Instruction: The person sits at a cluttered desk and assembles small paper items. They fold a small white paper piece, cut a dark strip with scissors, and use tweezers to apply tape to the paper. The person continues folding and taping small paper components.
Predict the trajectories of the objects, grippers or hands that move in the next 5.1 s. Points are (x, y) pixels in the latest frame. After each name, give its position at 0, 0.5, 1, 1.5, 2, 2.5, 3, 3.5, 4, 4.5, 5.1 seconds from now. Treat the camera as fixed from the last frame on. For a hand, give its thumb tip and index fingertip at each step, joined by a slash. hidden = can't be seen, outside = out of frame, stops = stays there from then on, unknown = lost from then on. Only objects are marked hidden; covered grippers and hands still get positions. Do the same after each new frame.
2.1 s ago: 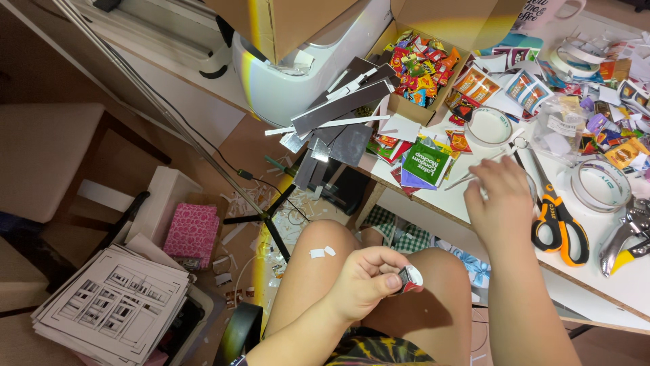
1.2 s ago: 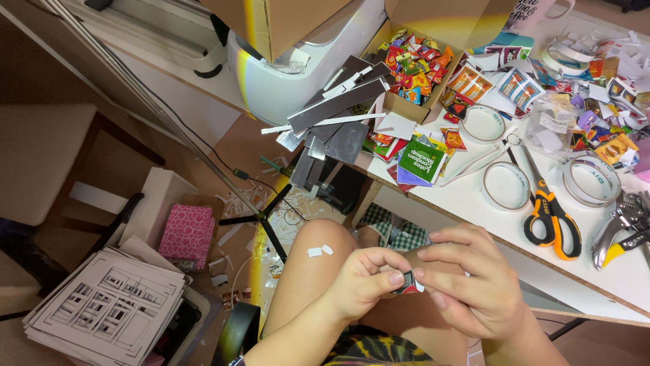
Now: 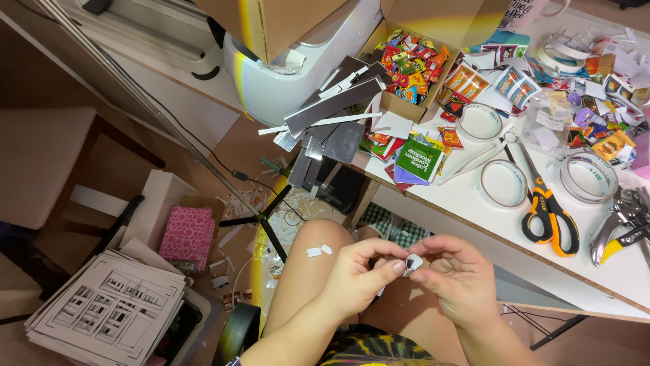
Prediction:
small red, black and white paper packet: (410, 264) (411, 264) (413, 278) (373, 239) (361, 235) (374, 243) (374, 243) (364, 241) (360, 240) (365, 243) (373, 254)
thin white tape roll: (504, 183) (504, 183) (504, 183) (504, 183) (504, 183) (504, 183) (506, 176) (508, 187) (424, 218) (441, 214) (437, 219)
left hand: (402, 266)/(405, 256) (411, 273)/(406, 258) (414, 289)/(413, 269) (367, 238)/(379, 228) (377, 246)/(372, 232) (397, 249)/(394, 249) (397, 246)/(395, 234) (392, 243)/(388, 234) (387, 239)/(379, 233) (389, 243)/(386, 235) (402, 259)/(401, 252)
right hand: (414, 276)/(426, 244) (420, 275)/(437, 246) (420, 303)/(446, 276) (392, 254)/(392, 245) (417, 249)/(411, 247) (406, 254)/(404, 249) (481, 174)/(488, 176) (492, 204)/(492, 193) (413, 237)/(410, 229) (420, 247)/(426, 234) (411, 252)/(417, 243)

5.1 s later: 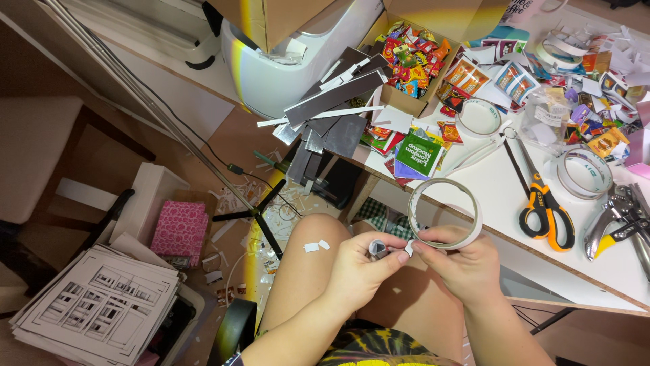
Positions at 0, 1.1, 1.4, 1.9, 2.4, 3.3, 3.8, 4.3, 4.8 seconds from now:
small red, black and white paper packet: (377, 249) (381, 240) (389, 254) (381, 259) (378, 233) (384, 243) (384, 247) stops
thin white tape roll: (445, 213) (434, 216) (428, 215) (476, 195) (480, 160) stops
short piece of white-backed tape: hidden hidden hidden (414, 258) (402, 227) (410, 246) (408, 243) (407, 250) (410, 250)
left hand: (406, 254)/(405, 247) (404, 242)/(403, 242) (408, 248)/(407, 245) (411, 255)/(409, 261) (400, 236)/(392, 225) (404, 247)/(404, 255) (402, 248)/(402, 246) (400, 254)/(404, 250) (405, 252)/(406, 251)
right hand: (415, 247)/(421, 238) (418, 237)/(416, 234) (419, 237)/(423, 239) (450, 196)/(451, 198) (479, 184)/(477, 174) (417, 242)/(416, 245) (412, 249)/(409, 243) (411, 250)/(411, 246) (415, 254)/(411, 249)

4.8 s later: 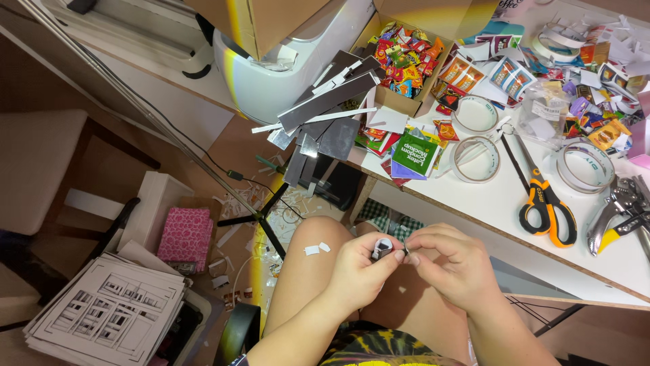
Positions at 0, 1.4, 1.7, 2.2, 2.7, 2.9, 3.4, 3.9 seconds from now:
right hand: (411, 254)/(407, 249) (419, 250)/(414, 251) (413, 257)/(407, 232) (413, 258)/(405, 255) (409, 248)/(408, 245) (407, 250)/(408, 247) (415, 251)/(410, 258) (441, 241)/(427, 241)

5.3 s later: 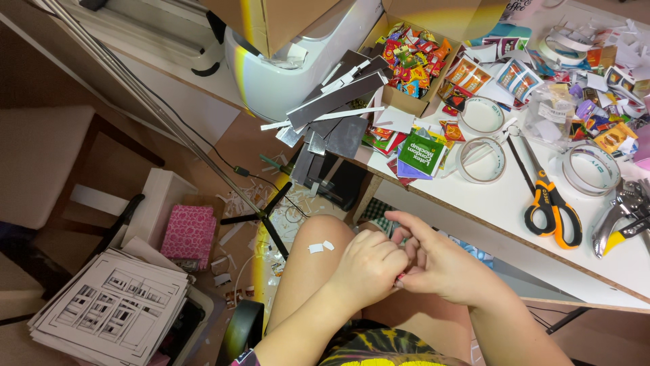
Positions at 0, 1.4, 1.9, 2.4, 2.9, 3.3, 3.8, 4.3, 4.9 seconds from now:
small red, black and white paper packet: (399, 279) (388, 262) (387, 259) (397, 259) (408, 242) (406, 248) (404, 252) (388, 236) (409, 252)
left hand: (406, 260)/(393, 266) (398, 243)/(381, 258) (406, 242)/(387, 257) (401, 255)/(404, 223) (396, 247)/(397, 243) (397, 253)/(393, 248) (395, 256)/(389, 251) (378, 242)/(378, 235) (399, 253)/(400, 242)
right hand: (403, 280)/(383, 219) (395, 275)/(393, 265) (399, 270)/(390, 261) (395, 266)/(395, 258) (421, 256)/(410, 241) (408, 273)/(395, 249) (404, 274)/(391, 256) (414, 256)/(424, 227) (417, 261)/(423, 232)

